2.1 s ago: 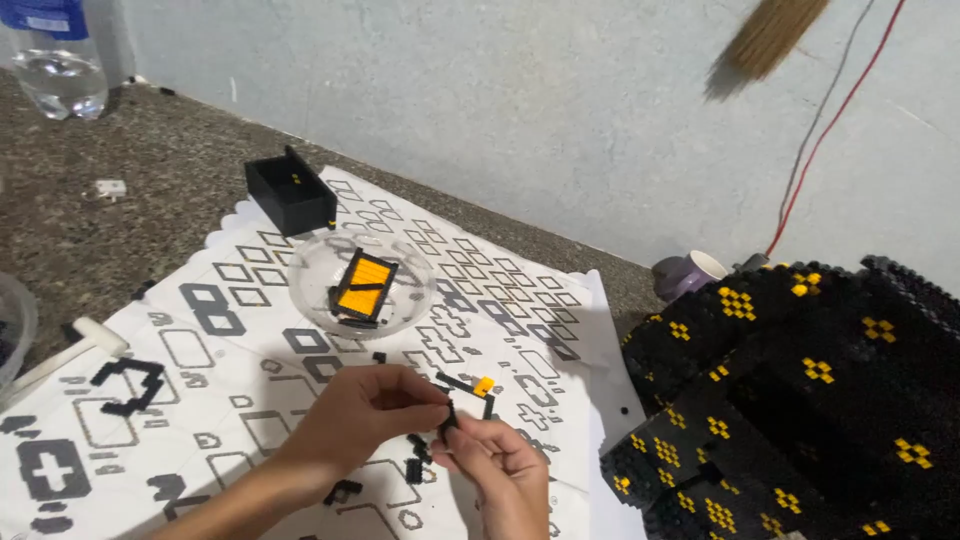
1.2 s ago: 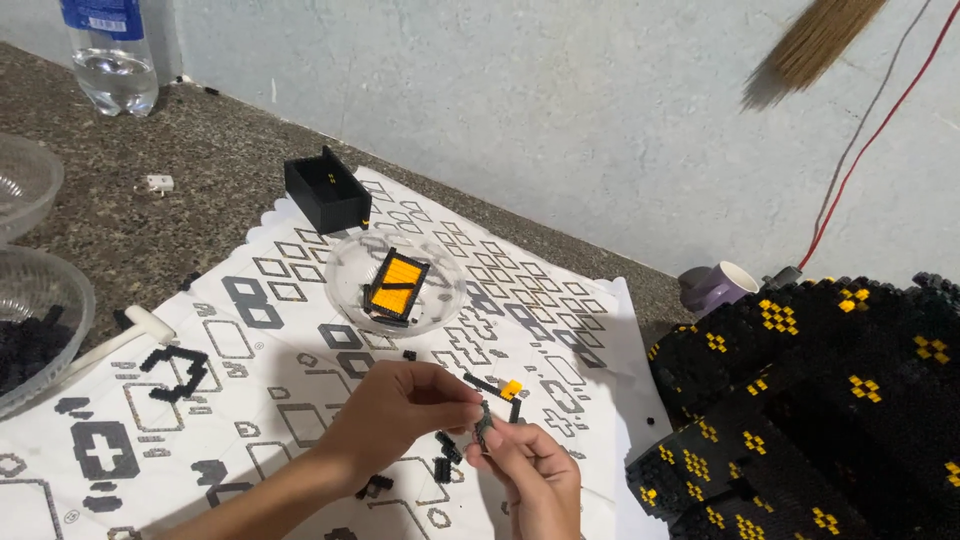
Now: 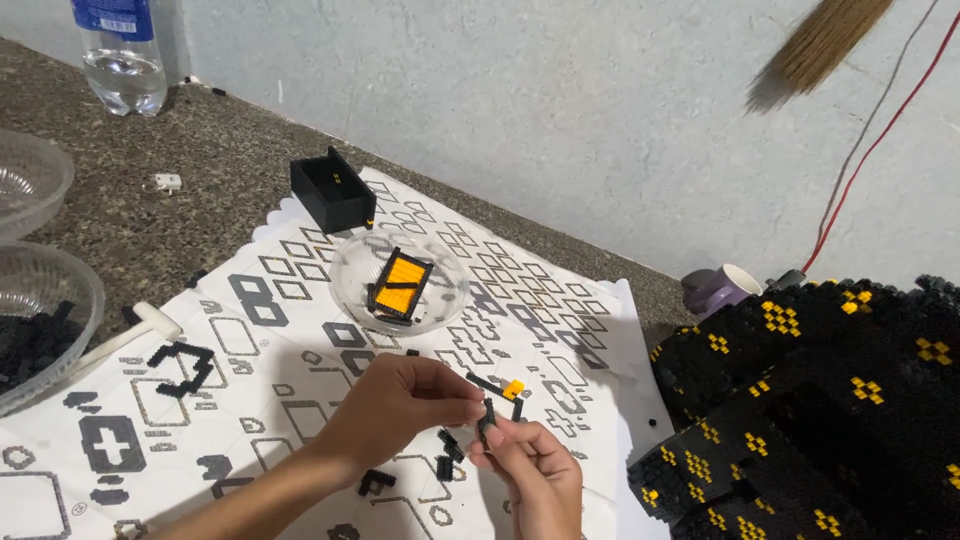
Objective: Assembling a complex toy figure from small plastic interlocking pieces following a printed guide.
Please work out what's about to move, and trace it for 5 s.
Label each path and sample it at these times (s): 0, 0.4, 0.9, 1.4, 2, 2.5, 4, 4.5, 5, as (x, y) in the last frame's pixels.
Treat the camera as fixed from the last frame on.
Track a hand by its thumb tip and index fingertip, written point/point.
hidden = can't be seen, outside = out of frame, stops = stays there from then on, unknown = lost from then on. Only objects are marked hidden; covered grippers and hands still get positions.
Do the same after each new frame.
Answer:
black T-shaped brick assembly: (486, 422) (486, 420) (485, 420) (482, 425) (483, 424) (484, 425) hidden (467, 398) (467, 398)
left hand: (481, 410)/(479, 401) (481, 410)/(480, 401) (480, 407)/(478, 399) (482, 413)/(478, 407) (478, 411)/(474, 406) (478, 410)/(489, 392) (485, 445)/(493, 423) (453, 367)/(461, 353) (412, 376)/(422, 383)

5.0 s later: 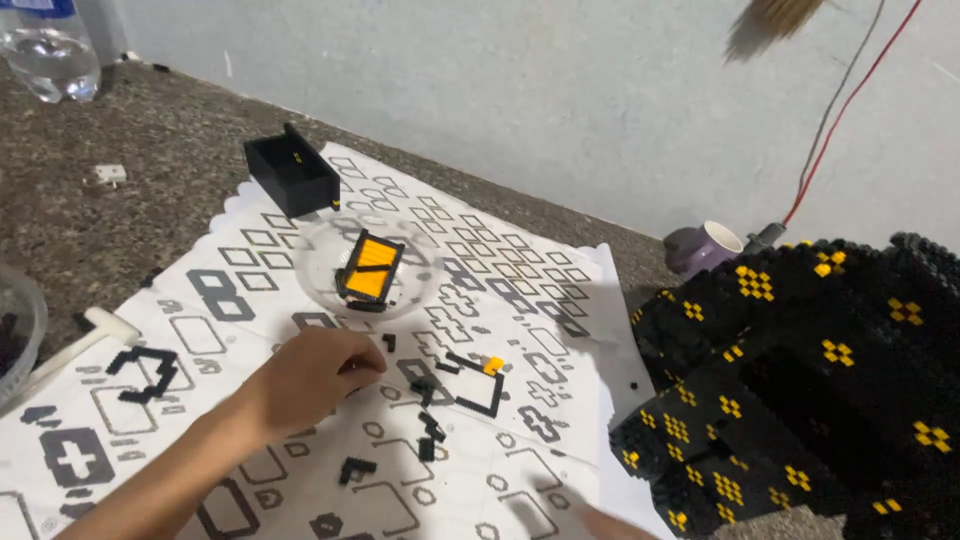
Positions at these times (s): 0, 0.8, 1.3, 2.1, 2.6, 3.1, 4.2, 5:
small black brick piece: (389, 342) (389, 342) (389, 342) (431, 388) (460, 398) (458, 404) (438, 450) (445, 444)
left hand: (371, 368)/(383, 374) (385, 393)/(393, 388) (376, 382)/(381, 362) (422, 382)/(426, 359) (440, 397)/(457, 376) (442, 397)/(456, 396) (446, 449)/(445, 442) (459, 439)/(466, 441)

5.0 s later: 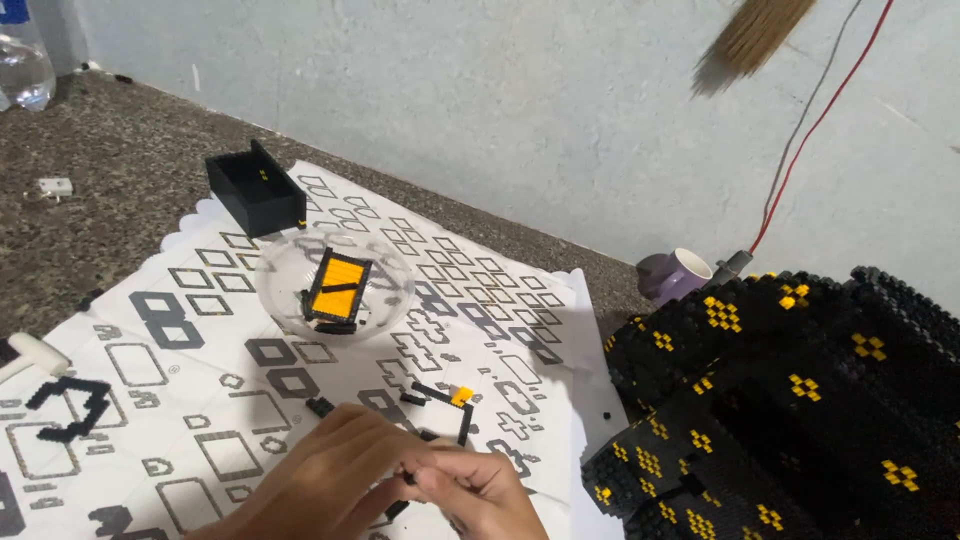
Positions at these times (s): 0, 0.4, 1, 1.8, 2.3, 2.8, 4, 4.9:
small black brick piece: (408, 477) (399, 489) (412, 457) (418, 433) (438, 425) (420, 427) stops
left hand: (421, 472)/(429, 474) (412, 499)/(412, 498) (401, 451)/(414, 442) (409, 436)/(418, 430) (385, 401)/(399, 391) (399, 430)/(411, 421) (408, 436)/(417, 429) (409, 437)/(414, 430)
right hand: (412, 472)/(390, 463) (403, 493)/(395, 512) (422, 452)/(402, 460) (409, 453)/(414, 431) (433, 441)/(437, 412) (421, 445)/(424, 423) (428, 450)/(433, 418) (435, 454)/(436, 419)

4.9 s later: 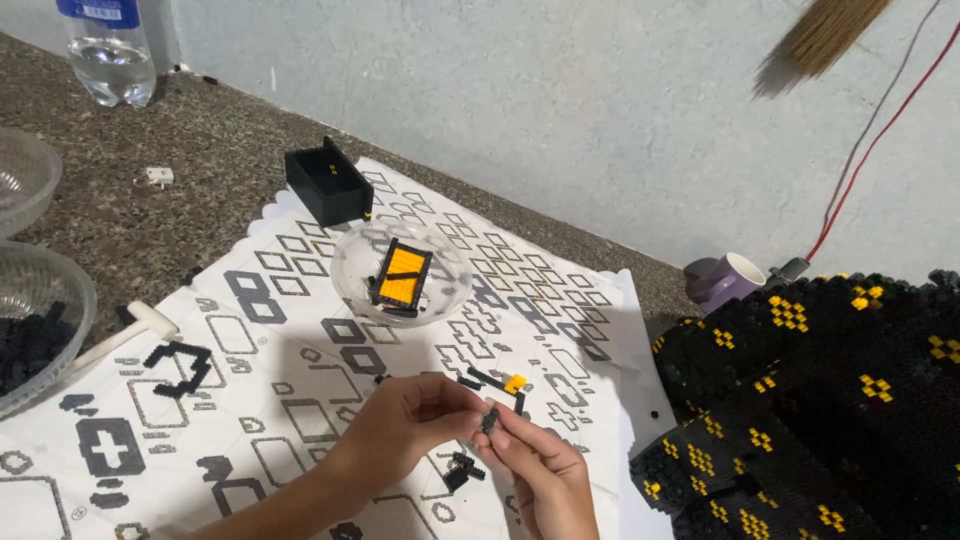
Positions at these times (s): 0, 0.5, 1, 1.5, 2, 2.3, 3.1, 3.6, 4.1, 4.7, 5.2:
small black brick piece: (489, 420) (487, 423) (486, 424) (487, 425) (476, 426) (473, 433) (521, 409) (549, 395) (532, 404) (527, 407) (523, 417)
black L-shaped brick piece: (382, 482) (382, 482) (382, 482) (382, 482) (390, 472) (412, 447) (462, 394) (415, 330) (431, 360) (436, 373) (436, 373)
left hand: (481, 421)/(484, 415) (482, 422)/(484, 415) (479, 426)/(480, 421) (477, 428)/(479, 420) (382, 499)/(396, 470) (400, 466)/(408, 470) (461, 412)/(481, 370) (419, 350)/(429, 318) (426, 374)/(444, 345) (408, 348)/(421, 339) (383, 398)/(414, 370)
right hand: (498, 440)/(497, 408) (494, 440)/(496, 406) (487, 444)/(491, 410) (486, 441)/(489, 413) (475, 441)/(471, 414) (469, 443)/(468, 426) (464, 442)/(458, 426) (551, 401)/(547, 389) (534, 410)/(528, 396) (530, 415)/(524, 397) (530, 422)/(524, 402)

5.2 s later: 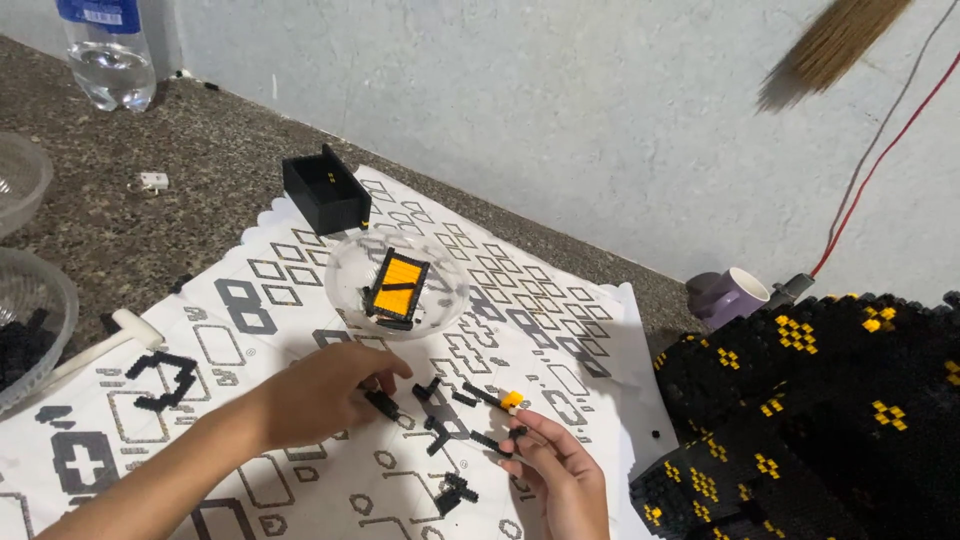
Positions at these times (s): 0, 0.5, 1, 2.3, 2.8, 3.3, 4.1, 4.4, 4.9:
small black brick piece: (518, 432) (491, 436) (477, 444) (488, 439) (484, 442) (492, 439) (621, 402) (651, 406) (659, 399)
short straight black brick bar: (382, 403) (418, 406) (440, 414) (465, 446) (460, 446) (469, 442) (452, 438) (447, 433) (447, 423)
left hand: (372, 410)/(406, 381) (408, 410)/(425, 413) (434, 422)/(446, 415) (466, 459)/(483, 434) (465, 462)/(481, 429) (461, 452)/(477, 428) (455, 448)/(475, 440) (452, 438)/(469, 431) (451, 430)/(460, 424)
right hand: (525, 438)/(519, 416) (495, 445)/(489, 423) (480, 456)/(475, 428) (479, 442)/(456, 426) (474, 450)/(465, 415) (480, 445)/(463, 421) (617, 394)/(611, 401) (616, 381)/(631, 400) (623, 386)/(641, 376)

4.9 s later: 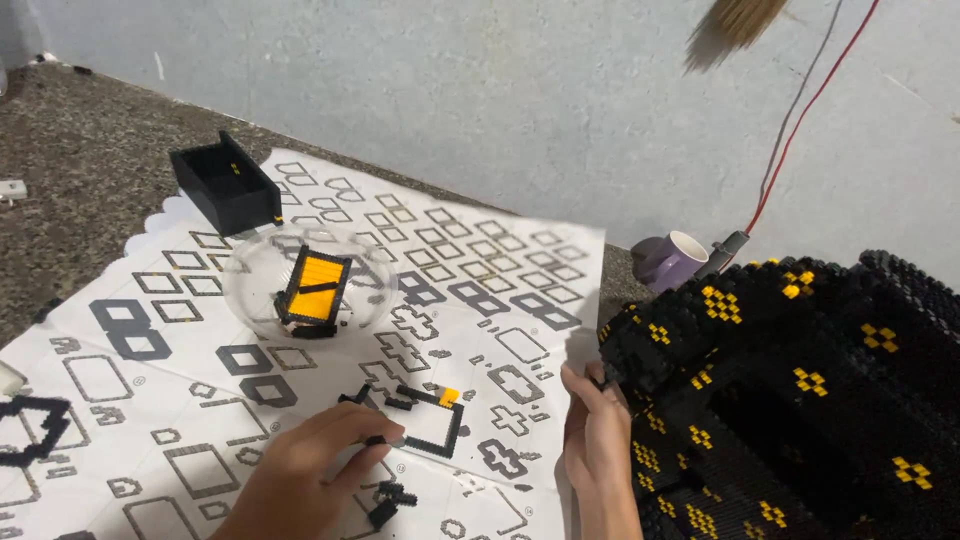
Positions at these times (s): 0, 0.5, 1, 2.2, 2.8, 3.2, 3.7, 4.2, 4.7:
right hand: (566, 371)/(584, 359) (570, 373)/(581, 354) (572, 373)/(583, 354) (567, 376)/(584, 371) (569, 386)/(585, 373) (565, 392)/(582, 385) (575, 387)/(584, 376) (556, 390)/(581, 362) (556, 385)/(586, 355)

